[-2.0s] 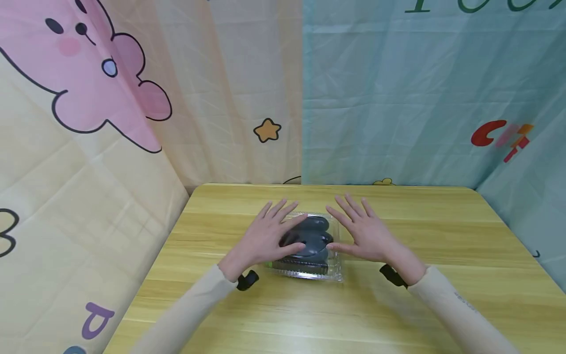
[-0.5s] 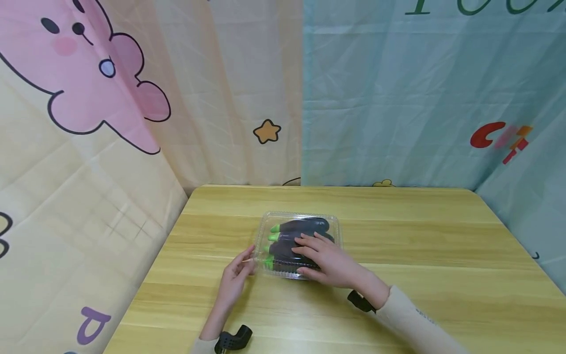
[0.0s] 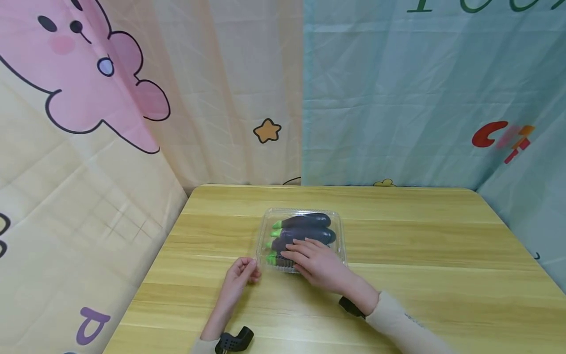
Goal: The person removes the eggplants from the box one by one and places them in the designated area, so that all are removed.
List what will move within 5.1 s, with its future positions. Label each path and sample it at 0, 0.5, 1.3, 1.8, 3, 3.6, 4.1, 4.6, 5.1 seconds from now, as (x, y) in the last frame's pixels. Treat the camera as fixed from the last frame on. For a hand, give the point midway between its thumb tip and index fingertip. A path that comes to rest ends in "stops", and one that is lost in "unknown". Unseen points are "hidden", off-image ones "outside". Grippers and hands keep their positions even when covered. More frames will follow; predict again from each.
right hand: (286, 263) (274, 271) (268, 269) stops

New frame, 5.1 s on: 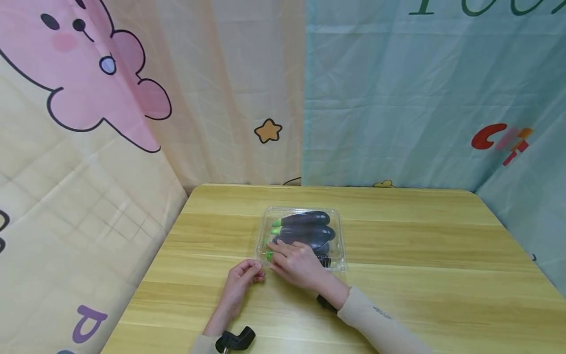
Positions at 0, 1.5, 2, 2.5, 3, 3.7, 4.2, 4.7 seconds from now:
left hand: (259, 268) (252, 266) (263, 269) (294, 273) (310, 273) stops
right hand: (271, 266) (325, 271) (325, 270) (326, 270) (328, 275) (329, 274) (327, 270) (325, 268)

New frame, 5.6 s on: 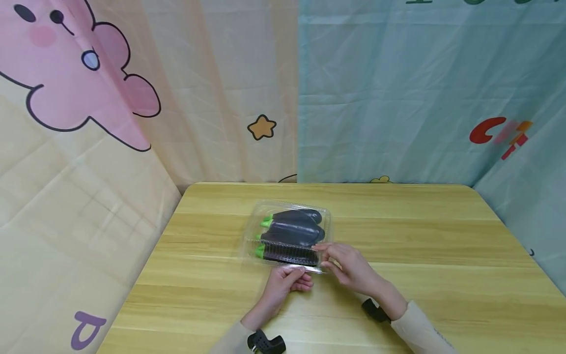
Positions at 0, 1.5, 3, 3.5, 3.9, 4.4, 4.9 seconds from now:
clear plastic clamshell box: (288, 237) (290, 237) (290, 232) (290, 231) (292, 229) stops
left hand: (305, 274) (269, 265) (243, 262) (244, 272) stops
right hand: (322, 267) (324, 268) (323, 215) (323, 215) (326, 212) stops

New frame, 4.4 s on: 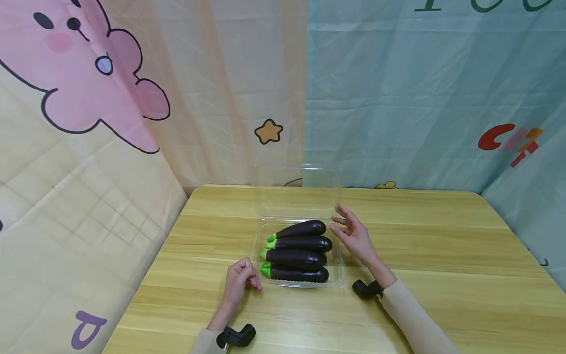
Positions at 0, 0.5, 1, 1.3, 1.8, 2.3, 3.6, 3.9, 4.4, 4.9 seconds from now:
right hand: (334, 216) (334, 218) (334, 221) (334, 222) (335, 223) (334, 223) (322, 226) (304, 240) (299, 246) (300, 248)

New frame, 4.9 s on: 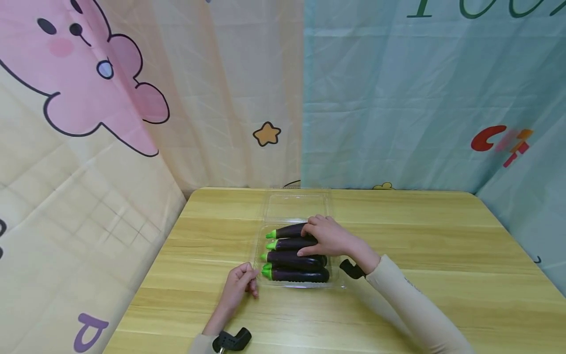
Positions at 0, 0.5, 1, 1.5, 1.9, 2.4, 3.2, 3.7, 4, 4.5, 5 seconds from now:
purple eggplant with green stem: (295, 259) (295, 259) (295, 259) (295, 258) (294, 258) (294, 258) (293, 255) (291, 251) (291, 250) (290, 248) (292, 246)
right hand: (299, 248) (298, 249) (294, 260) (293, 265) (293, 265) (293, 264) (293, 260) (292, 258) (292, 257) (290, 254) (292, 251)

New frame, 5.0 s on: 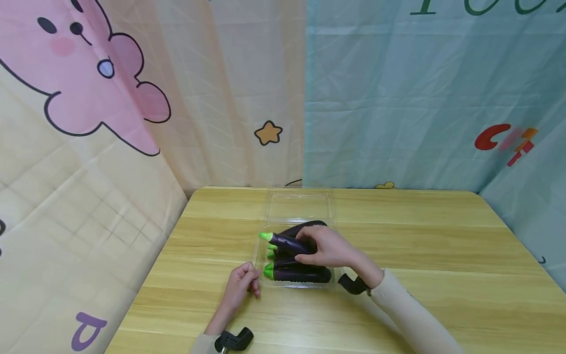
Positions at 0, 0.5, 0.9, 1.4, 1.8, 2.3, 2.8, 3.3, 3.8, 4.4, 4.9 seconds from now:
purple eggplant with green stem: (294, 246) (298, 237) (301, 234) (309, 229) (320, 224) (338, 213) (349, 211) (354, 214) (355, 218) (353, 222) (351, 224)
right hand: (294, 252) (294, 240) (297, 237) (305, 230) (315, 225) (335, 212) (346, 206) (352, 208) (355, 213) (352, 215) (350, 217)

